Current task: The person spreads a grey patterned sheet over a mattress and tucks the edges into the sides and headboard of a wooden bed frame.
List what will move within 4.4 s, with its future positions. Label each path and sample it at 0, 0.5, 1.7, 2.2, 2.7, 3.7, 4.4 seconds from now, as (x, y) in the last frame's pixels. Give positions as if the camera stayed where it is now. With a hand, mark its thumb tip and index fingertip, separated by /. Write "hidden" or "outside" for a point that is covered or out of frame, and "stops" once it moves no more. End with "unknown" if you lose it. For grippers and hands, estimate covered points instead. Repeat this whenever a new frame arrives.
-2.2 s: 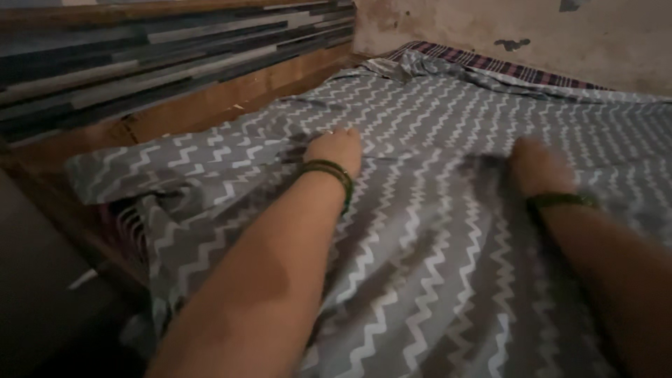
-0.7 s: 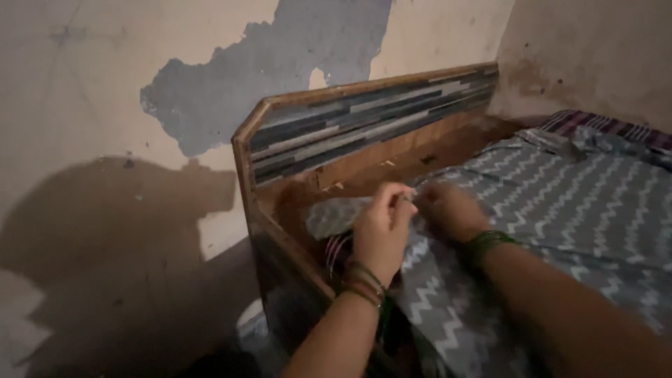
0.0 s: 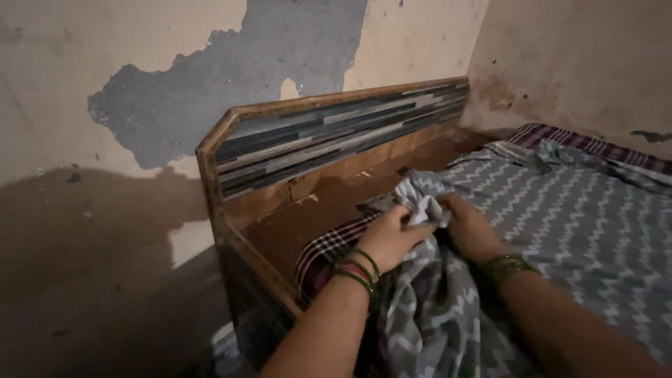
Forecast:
grey zigzag-patterned bedsheet: (556, 236) (463, 247) (472, 233) (463, 237) (470, 251) (483, 263) outside
left hand: (421, 219)/(413, 219) (262, 260)/(248, 247) (380, 191)/(364, 172) (350, 193)/(349, 186) (375, 205)/(367, 204) (349, 214)/(335, 218) (434, 305)/(417, 279)
right hand: (444, 217)/(441, 199) (478, 198)/(479, 180) (513, 128)/(518, 127) (455, 169)/(444, 160) (439, 183)/(433, 167) (457, 223)/(456, 216) outside

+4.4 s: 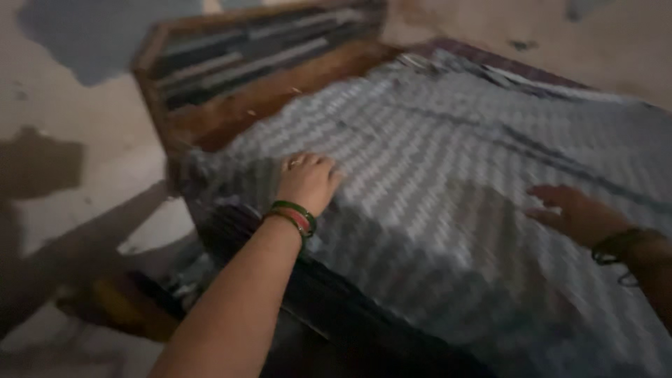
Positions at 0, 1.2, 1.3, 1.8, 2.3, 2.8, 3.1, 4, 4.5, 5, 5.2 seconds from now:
grey zigzag-patterned bedsheet: (472, 184) outside outside outside outside outside outside outside outside outside outside
left hand: (340, 176)/(331, 164) outside/(668, 291) (671, 291)/(667, 285) outside outside outside outside outside outside outside outside
right hand: (528, 216)/(536, 197) outside outside outside outside outside outside outside outside outside outside

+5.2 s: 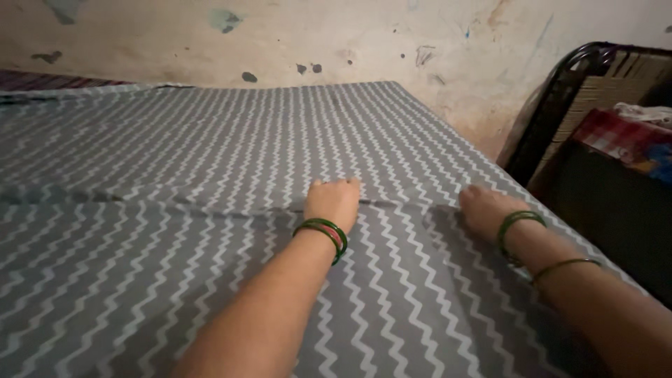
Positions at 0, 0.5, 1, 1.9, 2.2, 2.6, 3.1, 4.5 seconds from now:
grey zigzag-patterned bedsheet: (262, 210) (269, 214) (269, 213) (250, 172) (247, 169) (213, 171) stops
left hand: (347, 196)/(350, 195) (353, 198)/(353, 197) (347, 194)/(349, 189) (363, 237)/(352, 203) (367, 239)/(355, 204) (315, 240)/(296, 206) (285, 244)/(261, 217) (259, 253)/(245, 218)
right hand: (468, 205)/(467, 205) (527, 204)/(529, 200) (526, 199)/(529, 201) (578, 256)/(579, 245) (586, 260)/(589, 259) (378, 244)/(383, 212) (350, 237)/(354, 213) (328, 251)/(332, 214)

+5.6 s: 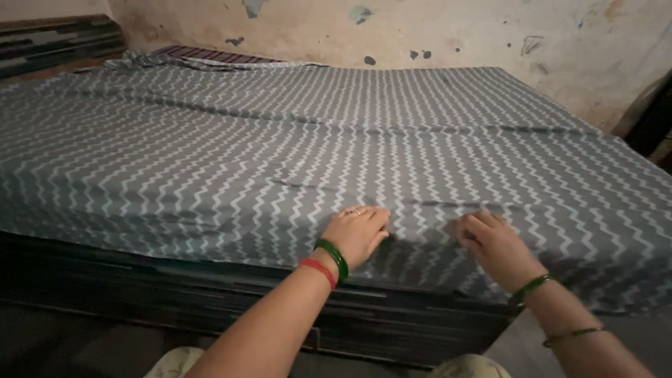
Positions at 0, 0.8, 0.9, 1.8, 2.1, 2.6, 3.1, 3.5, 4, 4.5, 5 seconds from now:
grey zigzag-patterned bedsheet: (336, 158) (313, 155) (308, 156) (308, 156) (329, 157) (364, 157) (353, 163) (292, 162) (254, 155) (213, 134) (248, 129)
left hand: (386, 233)/(382, 223) (303, 199)/(290, 189) (281, 198)/(266, 189) (258, 187)/(241, 172) (334, 210)/(325, 190) (378, 214)/(372, 191) (403, 221)/(390, 196) (385, 208)/(368, 187) (189, 227)/(168, 210) (209, 182)/(204, 171) (245, 119)/(249, 123)
right hand: (467, 239)/(465, 235) (384, 232)/(383, 214) (377, 232)/(377, 213) (343, 218)/(346, 202) (432, 227)/(436, 209) (588, 228)/(584, 218) outside (444, 214)/(448, 192) (247, 270)/(237, 238) (281, 172)/(287, 163) (345, 131)/(349, 130)

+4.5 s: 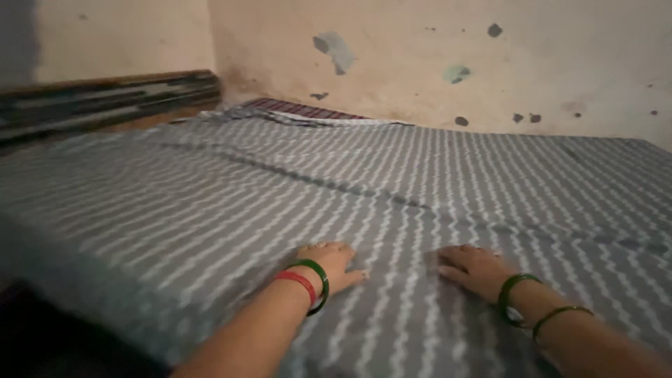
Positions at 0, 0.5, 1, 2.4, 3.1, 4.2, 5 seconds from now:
grey zigzag-patterned bedsheet: (368, 210) (388, 198) (393, 220) (400, 216) (398, 219) (425, 209) (396, 231)
left hand: (365, 274)/(351, 253) (388, 188)/(390, 192) (381, 209)/(381, 205) (436, 226)/(431, 210) (416, 215)/(411, 208) (475, 244)/(480, 226) (478, 238)/(484, 215)
right hand: (442, 268)/(440, 251) (509, 217)/(510, 214) (483, 232)/(484, 229) (562, 256)/(551, 244) (527, 233)/(527, 225) (632, 259)/(633, 261) (583, 228)/(590, 222)

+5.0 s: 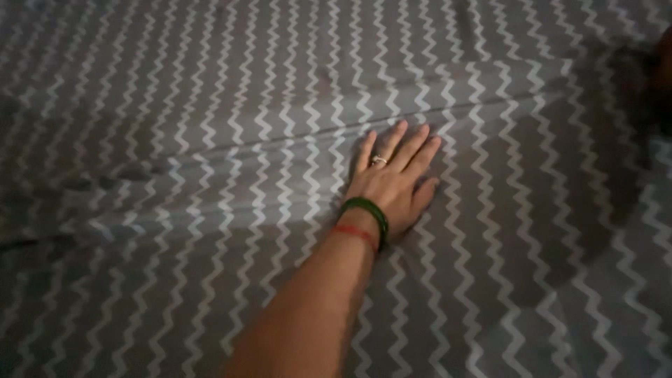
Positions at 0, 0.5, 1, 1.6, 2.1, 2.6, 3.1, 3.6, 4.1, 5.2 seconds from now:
grey zigzag-patterned bedsheet: (315, 189) (280, 203) (293, 199) (307, 170) (315, 156) (314, 161) (310, 165) (232, 176) (181, 175) (177, 155)
left hand: (431, 183)/(433, 139) (413, 208)/(411, 161) (440, 203)/(437, 158) (474, 179)/(471, 156) (263, 136)/(256, 116) (271, 97)/(265, 81) (306, 137)/(293, 107) (275, 196)/(274, 162) (205, 234)/(192, 189) (190, 225)/(207, 186)
right hand: (561, 89)/(569, 73) (456, 128)/(456, 111) (446, 142)/(445, 122) (464, 130)/(466, 118) (442, 92)/(443, 87) (443, 96)/(449, 98) (399, 115)/(404, 88) (324, 181)/(340, 151) (245, 227)/(267, 189) (288, 213)/(302, 178)

